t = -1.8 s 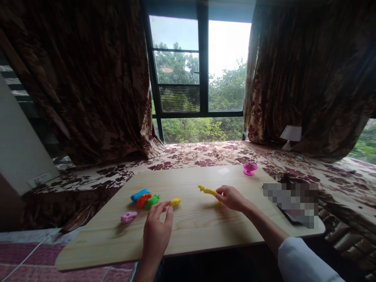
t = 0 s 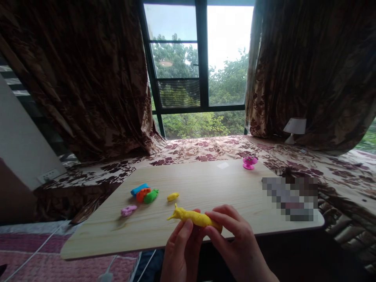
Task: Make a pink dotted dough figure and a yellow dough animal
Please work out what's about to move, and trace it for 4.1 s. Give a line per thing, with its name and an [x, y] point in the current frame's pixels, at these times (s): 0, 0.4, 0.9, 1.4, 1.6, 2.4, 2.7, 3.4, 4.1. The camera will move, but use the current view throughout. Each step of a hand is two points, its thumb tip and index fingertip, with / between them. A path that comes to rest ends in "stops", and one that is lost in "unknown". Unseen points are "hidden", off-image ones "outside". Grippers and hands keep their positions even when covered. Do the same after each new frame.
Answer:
yellow dough animal body: [197, 219] [195, 219] [195, 218] [201, 222] [203, 223] [201, 223] [203, 224] [220, 186] [217, 190]
left hand: [192, 218]/[196, 210] [193, 222]/[195, 213] [194, 220]/[195, 212] [195, 223]/[199, 214] [197, 224]/[200, 214] [206, 227]/[201, 214] [205, 231]/[201, 213] [180, 221]/[177, 213] [167, 202]/[166, 196]
right hand: [210, 229]/[204, 217] [214, 229]/[206, 217] [215, 225]/[207, 218] [216, 228]/[213, 222] [216, 229]/[215, 223] [212, 234]/[208, 221] [215, 228]/[210, 226] [223, 189]/[221, 185] [218, 189]/[223, 194]

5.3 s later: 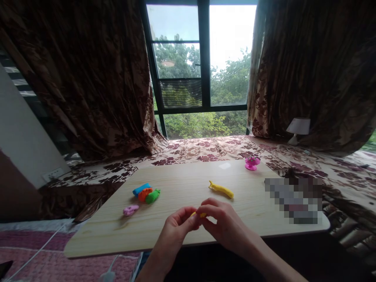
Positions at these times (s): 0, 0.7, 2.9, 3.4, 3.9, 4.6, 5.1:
small yellow dough lump: [197, 215] [174, 201] [173, 194] stops
left hand: [199, 214]/[203, 208] [179, 201]/[178, 196] unknown
right hand: [202, 219]/[194, 218] [218, 202]/[216, 198] [173, 253]/[170, 223] [168, 251]/[172, 216] [175, 245]/[171, 218] unknown

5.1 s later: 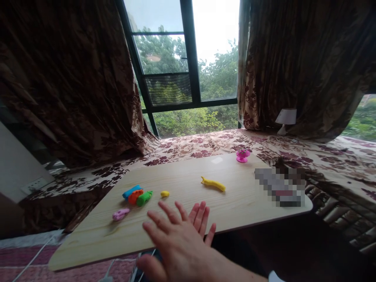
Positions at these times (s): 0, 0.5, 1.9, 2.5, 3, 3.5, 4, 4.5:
left hand: [173, 219]/[186, 202] [167, 223]/[182, 203] [170, 221]/[186, 202] [164, 218]/[181, 199] [162, 222]/[181, 205] [137, 233]/[150, 218] [164, 235]/[165, 219] [165, 235]/[165, 219]
right hand: [152, 261]/[147, 229] [158, 247]/[157, 217] [167, 237]/[166, 208] [163, 268]/[157, 235] [174, 254]/[171, 225] [182, 233]/[179, 216] [179, 234]/[177, 216] [178, 232]/[176, 213]

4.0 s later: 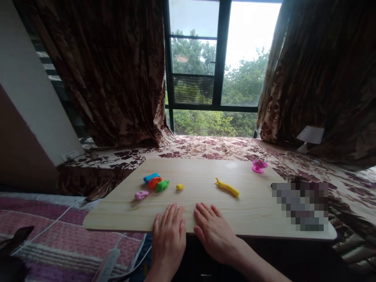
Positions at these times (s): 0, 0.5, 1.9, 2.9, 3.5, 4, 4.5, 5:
right hand: [196, 225]/[193, 209] [194, 223]/[193, 206] [193, 228]/[190, 210] [195, 204]/[194, 193] [194, 217]/[191, 203] [196, 201]/[194, 191] [196, 200]/[195, 190] [196, 204]/[193, 196]

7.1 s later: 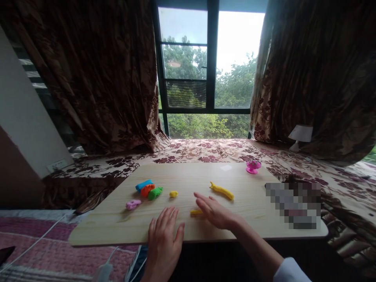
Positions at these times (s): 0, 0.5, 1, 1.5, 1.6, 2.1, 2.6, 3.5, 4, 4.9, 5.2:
thin yellow dough strip: [197, 212] [200, 215] [202, 215] [203, 214] [203, 212] [204, 205] [208, 210] [214, 203] [215, 203] [212, 208] [213, 208]
left hand: [181, 223]/[179, 209] [196, 227]/[200, 212] [198, 232]/[201, 213] [198, 232]/[201, 213] [197, 230]/[200, 211] [201, 206]/[205, 203] [205, 209]/[208, 209] [204, 205]/[205, 213] [194, 202]/[196, 196] [208, 214]/[210, 207] [207, 217]/[209, 205]
right hand: [198, 202]/[195, 194] [206, 230]/[201, 214] [207, 242]/[203, 218] [208, 239]/[204, 215] [210, 237]/[206, 213] [209, 209]/[204, 203] [209, 213]/[204, 211] [212, 201]/[210, 202] [221, 205]/[216, 199] [215, 208]/[211, 205] [216, 212]/[213, 205]

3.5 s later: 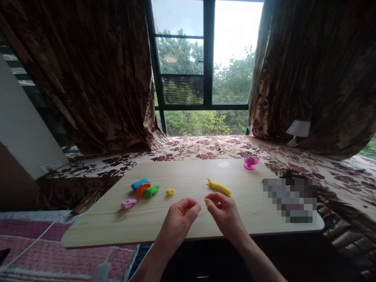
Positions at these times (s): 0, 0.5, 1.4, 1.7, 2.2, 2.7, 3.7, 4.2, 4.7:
thin yellow dough strip: [210, 201] [211, 201] [207, 207] [208, 206] [209, 212] [210, 219] [204, 227] [207, 235] [206, 234]
left hand: [199, 203]/[200, 211] [190, 200]/[192, 194] [203, 213]/[205, 205] [202, 216]/[204, 203] [203, 221]/[206, 213] [204, 225]/[209, 219] [200, 218]/[203, 212] [204, 224]/[208, 220] [204, 224]/[206, 220]
right hand: [207, 199]/[205, 200] [216, 203]/[211, 197] [211, 207]/[206, 204] [211, 211]/[208, 203] [212, 216]/[207, 213] [213, 223]/[208, 215] [218, 251]/[207, 208] [211, 253]/[199, 216] [209, 246]/[198, 221]

